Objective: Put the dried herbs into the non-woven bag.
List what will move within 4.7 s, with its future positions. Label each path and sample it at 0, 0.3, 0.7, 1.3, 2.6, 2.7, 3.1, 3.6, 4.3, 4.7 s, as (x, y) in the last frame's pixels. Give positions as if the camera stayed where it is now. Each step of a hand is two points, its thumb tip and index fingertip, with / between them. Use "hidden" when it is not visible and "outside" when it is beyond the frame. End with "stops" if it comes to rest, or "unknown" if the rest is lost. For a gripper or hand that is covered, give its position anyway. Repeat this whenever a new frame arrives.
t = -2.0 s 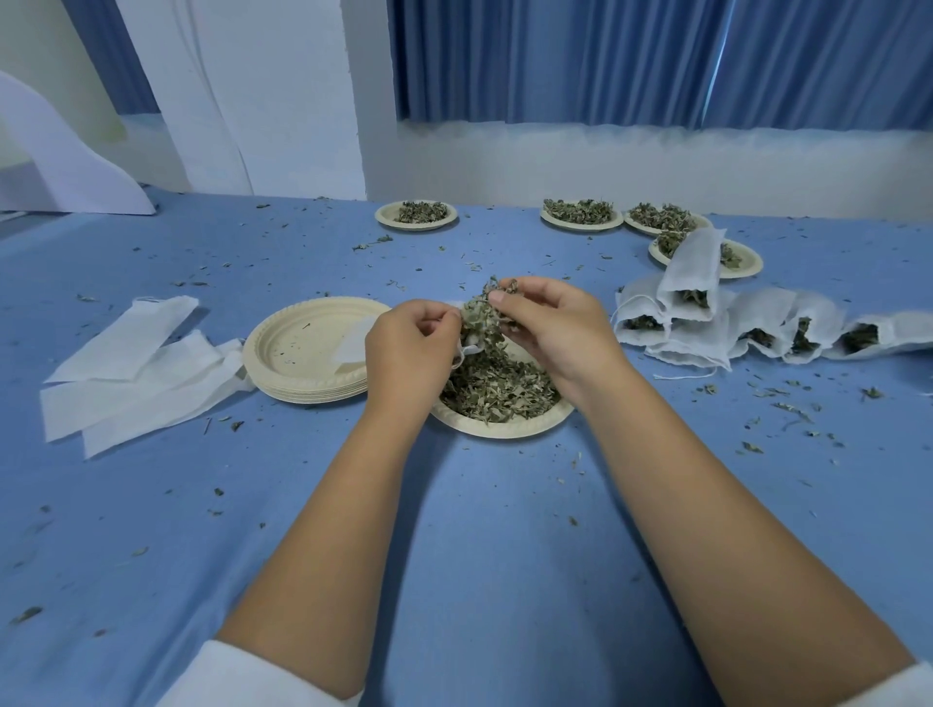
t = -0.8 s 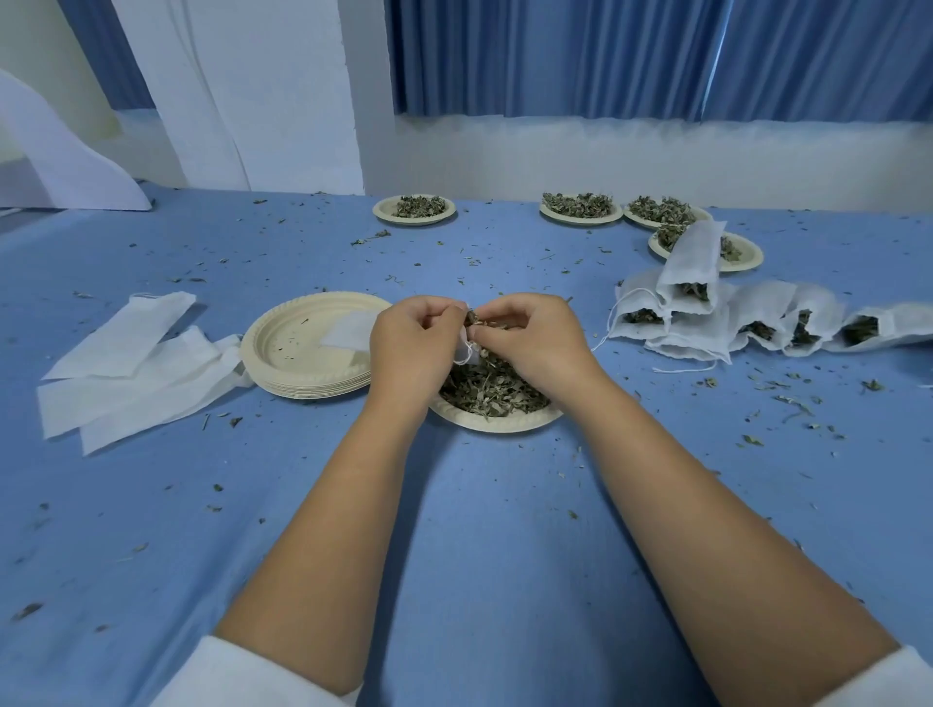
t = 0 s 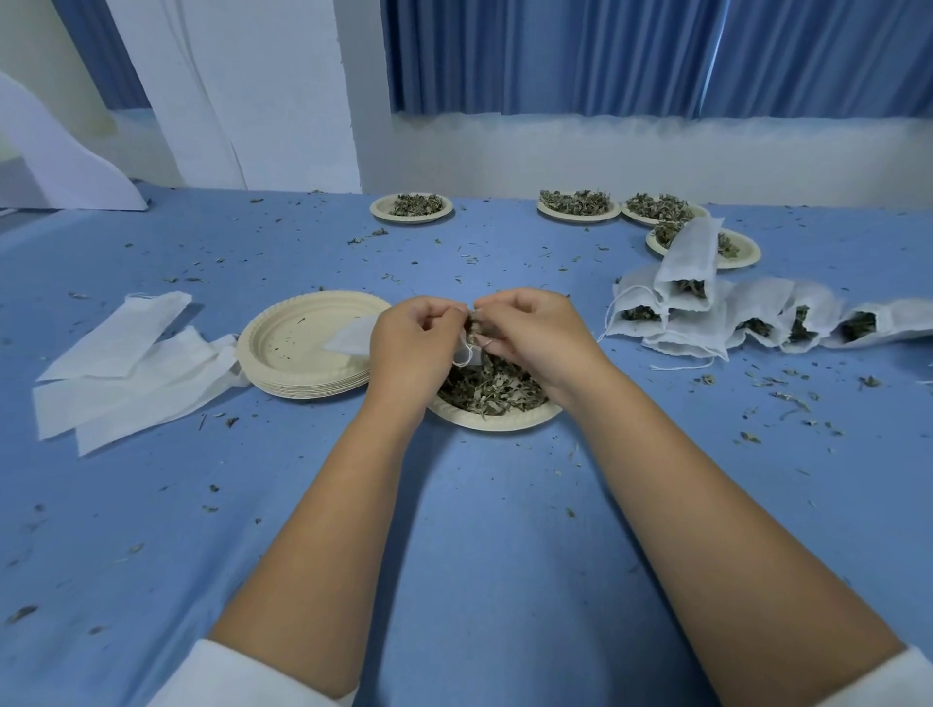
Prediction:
white non-woven drawstring bag: (354, 337) (354, 341) (472, 327) (464, 322) (494, 322) (493, 321) (479, 316) (446, 318) (451, 322) (453, 323)
dried green herbs: (475, 329) (471, 332) (477, 346) (490, 389) (490, 389) (490, 389) (490, 389) (490, 389) (474, 376) (474, 376)
left hand: (458, 307)/(469, 315) (453, 300)/(466, 304) (464, 300)/(476, 307) (436, 293)/(448, 296) (480, 309)/(492, 316) (479, 310)/(491, 318) (463, 301)/(475, 305) (420, 293)/(428, 301) (427, 295)/(434, 302) (430, 298)/(436, 302)
right hand: (475, 312)/(473, 308) (467, 322)/(472, 308) (470, 321)/(468, 326) (477, 338)/(471, 327) (461, 343)/(474, 332) (456, 340)/(471, 339) (469, 330)/(462, 323) (484, 353)/(495, 347) (470, 378)/(487, 359) (493, 375)/(483, 364)

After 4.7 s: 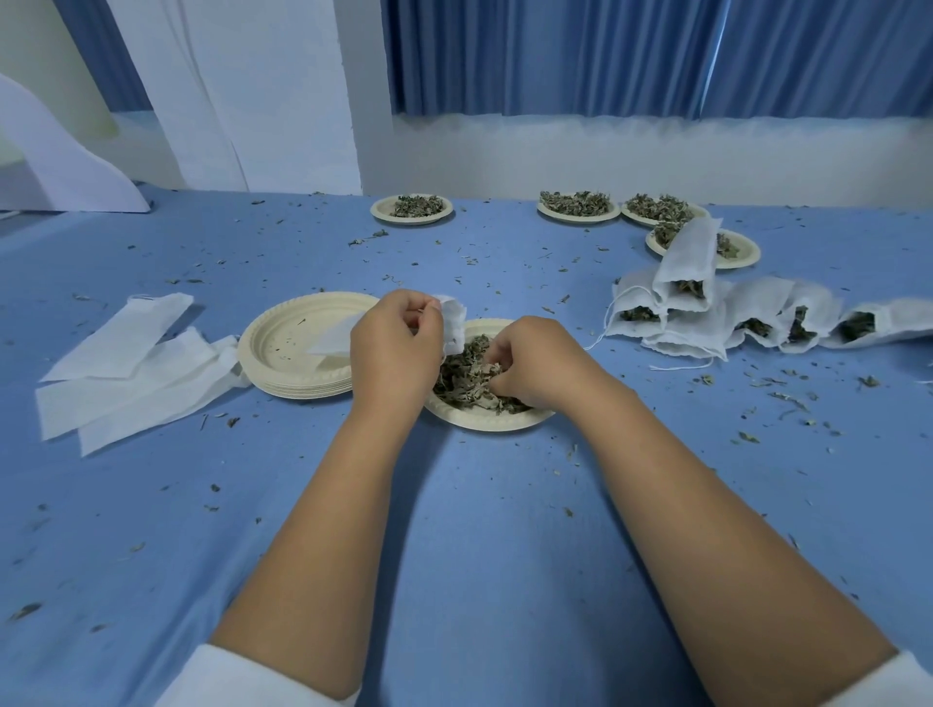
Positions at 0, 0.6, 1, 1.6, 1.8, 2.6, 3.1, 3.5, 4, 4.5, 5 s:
white non-woven drawstring bag: (452, 324) (452, 324) (358, 333) (354, 342) (353, 340) (350, 339) (351, 343) (349, 345) (350, 344) (354, 346) (479, 319)
dried green herbs: (472, 376) (498, 329) (483, 342) (482, 363) (481, 352) (482, 339) (469, 331) (469, 328) (475, 384) stops
left hand: (429, 299)/(436, 303) (429, 299)/(437, 303) (461, 309)/(469, 317) (453, 315)/(465, 322) (452, 315)/(460, 323) (447, 309)/(456, 316) (446, 302)/(459, 307) (449, 300)/(462, 306) (451, 301)/(465, 306) (459, 301)/(472, 306) (464, 303)/(476, 308)
right hand: (492, 376)/(483, 364) (493, 317)/(502, 297) (488, 340)/(476, 328) (475, 330)/(463, 327) (489, 339)/(474, 324) (489, 328)/(494, 312) (466, 342)/(471, 329) (478, 323)/(458, 310) (466, 324)/(464, 352) (459, 327)/(458, 332) (463, 328)/(454, 328)

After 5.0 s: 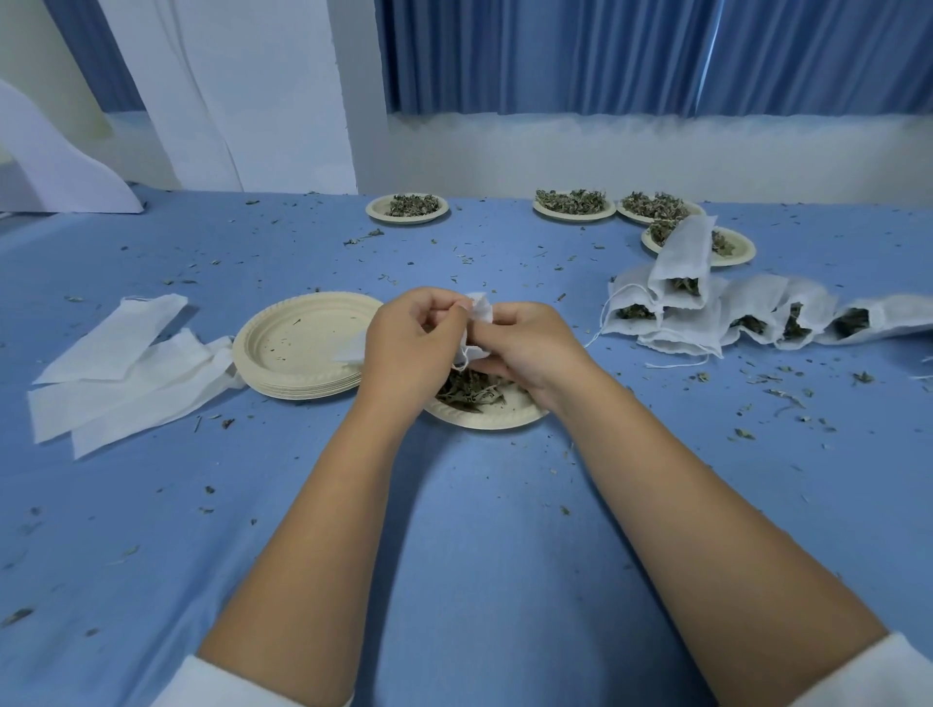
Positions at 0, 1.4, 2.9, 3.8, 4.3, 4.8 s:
white non-woven drawstring bag: (474, 318) (436, 317) (341, 335) (456, 334) (363, 355) (459, 329)
dried green herbs: (471, 388) (488, 339) (471, 319) (461, 318) stops
left hand: (459, 302)/(471, 307) (408, 292)/(419, 297) (438, 303)/(451, 307) (442, 298)/(458, 303) (472, 313)/(481, 322) (434, 296)/(446, 299)
right hand: (459, 327)/(450, 327) (470, 333)/(475, 310) (453, 332)/(460, 322) (457, 317)/(468, 304) (469, 331)/(467, 339) (469, 335)/(474, 333)

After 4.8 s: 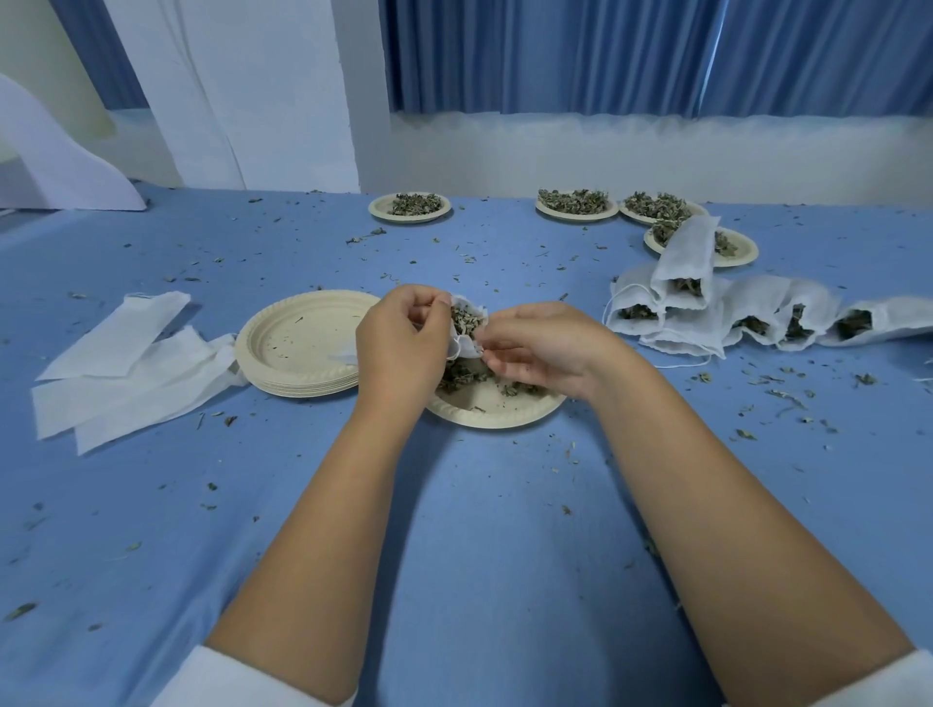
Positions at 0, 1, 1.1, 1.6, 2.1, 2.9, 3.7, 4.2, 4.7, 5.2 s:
white non-woven drawstring bag: (462, 328) (364, 329) (364, 325) (442, 316) (442, 316) (441, 318) (440, 316) (444, 320) (449, 326) (365, 336)
dried green herbs: (465, 318) (473, 385) (473, 385) (455, 364) (469, 377) (467, 379) (466, 385) (497, 331) (479, 335) (487, 353)
left hand: (437, 295)/(449, 298) (468, 305)/(478, 312) (470, 306)/(481, 314) (414, 289)/(425, 294) (415, 289)/(429, 297) (412, 287)/(426, 294) (412, 288)/(424, 294) (418, 291)/(429, 295) (439, 293)/(445, 304) (475, 315)/(480, 325)
right hand: (472, 333)/(476, 331) (464, 324)/(456, 339) (457, 328)/(453, 337) (440, 371)/(445, 363) (506, 353)/(503, 366) (505, 385)/(479, 341) (453, 394)/(438, 388) (487, 329)/(484, 313) (476, 328)/(473, 315) (472, 329)/(479, 327)

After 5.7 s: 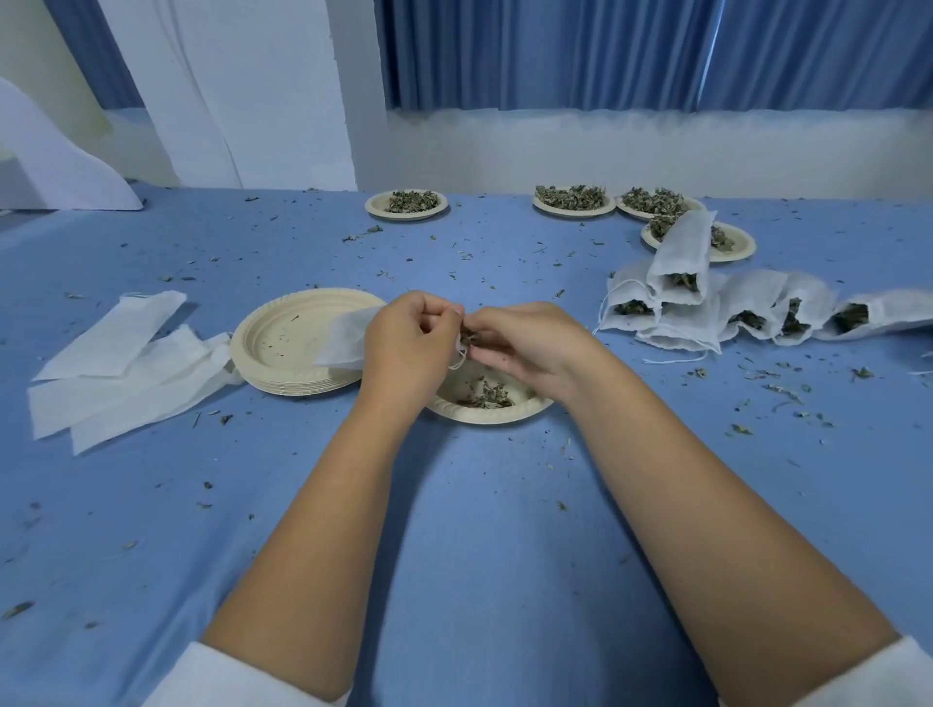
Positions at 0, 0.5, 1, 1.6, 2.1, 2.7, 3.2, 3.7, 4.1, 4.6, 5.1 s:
white non-woven drawstring bag: (348, 338) (347, 337) (483, 337) (456, 306) (450, 305) (454, 310) (452, 308) (465, 319) (451, 321) (455, 319) (453, 312)
dried green herbs: (468, 340) (488, 395) (488, 395) (488, 395) (488, 395) (476, 392) (479, 373) (479, 303) (449, 303) stops
left hand: (454, 302)/(460, 313) (454, 297)/(461, 306) (482, 310)/(490, 321) (430, 283)/(439, 289) (415, 283)/(428, 287) (421, 287)/(433, 291) (420, 287)/(431, 291) (442, 290)/(454, 300) (431, 289)/(446, 291) (433, 290)/(448, 294) (425, 283)/(437, 288)
right hand: (464, 323)/(463, 327) (457, 321)/(466, 317) (467, 338)/(467, 338) (471, 296)/(460, 310) (523, 352)/(469, 373) (457, 410)/(444, 393) (475, 372)/(461, 377) (477, 281)/(475, 270) (450, 310)/(462, 300) (467, 318)/(449, 320) (480, 300)/(465, 296)

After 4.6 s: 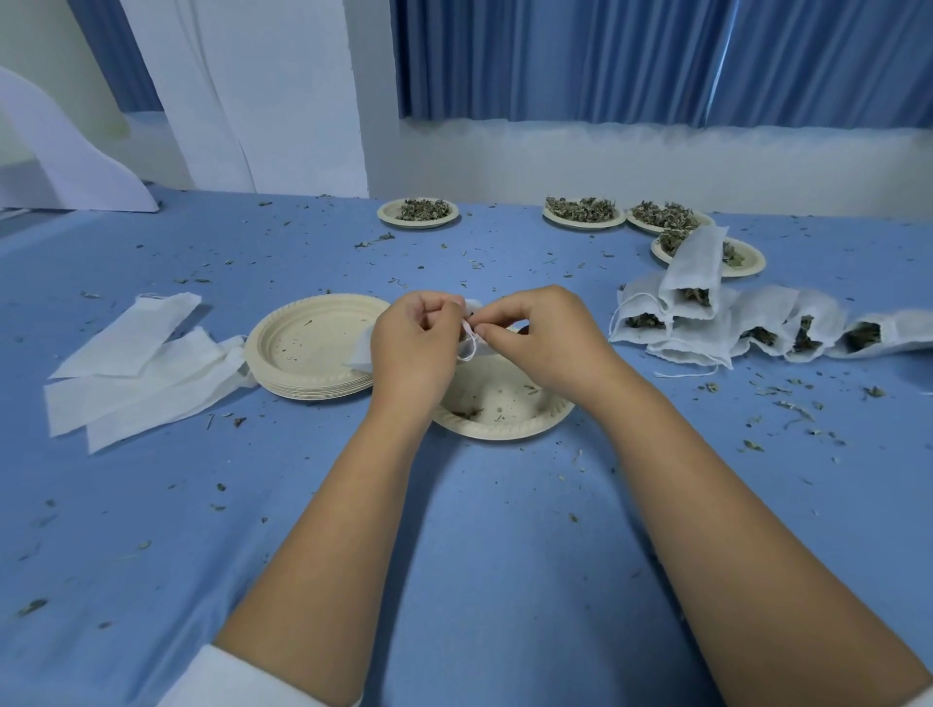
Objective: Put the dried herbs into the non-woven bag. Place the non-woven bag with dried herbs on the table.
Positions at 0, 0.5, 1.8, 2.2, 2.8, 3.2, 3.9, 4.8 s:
white non-woven drawstring bag: (469, 328) (468, 321) (465, 320) (465, 320) (470, 323) (484, 323) (510, 338) (597, 290)
dried green herbs: (463, 312) (461, 313) (458, 315) (457, 315) (463, 316) hidden hidden (602, 310)
left hand: (449, 299)/(463, 303) (441, 292)/(453, 297) (437, 292)/(449, 297) (434, 293)/(445, 298) (445, 296)/(456, 297) (465, 294)/(478, 302) (495, 310)/(502, 319) (450, 336)/(450, 343)
right hand: (482, 327)/(464, 329) (495, 310)/(481, 306) (503, 296)/(488, 300) (510, 357)/(491, 353) (469, 324)/(483, 310) (469, 337)/(481, 341) (495, 305)/(488, 327) (586, 315)/(615, 302)

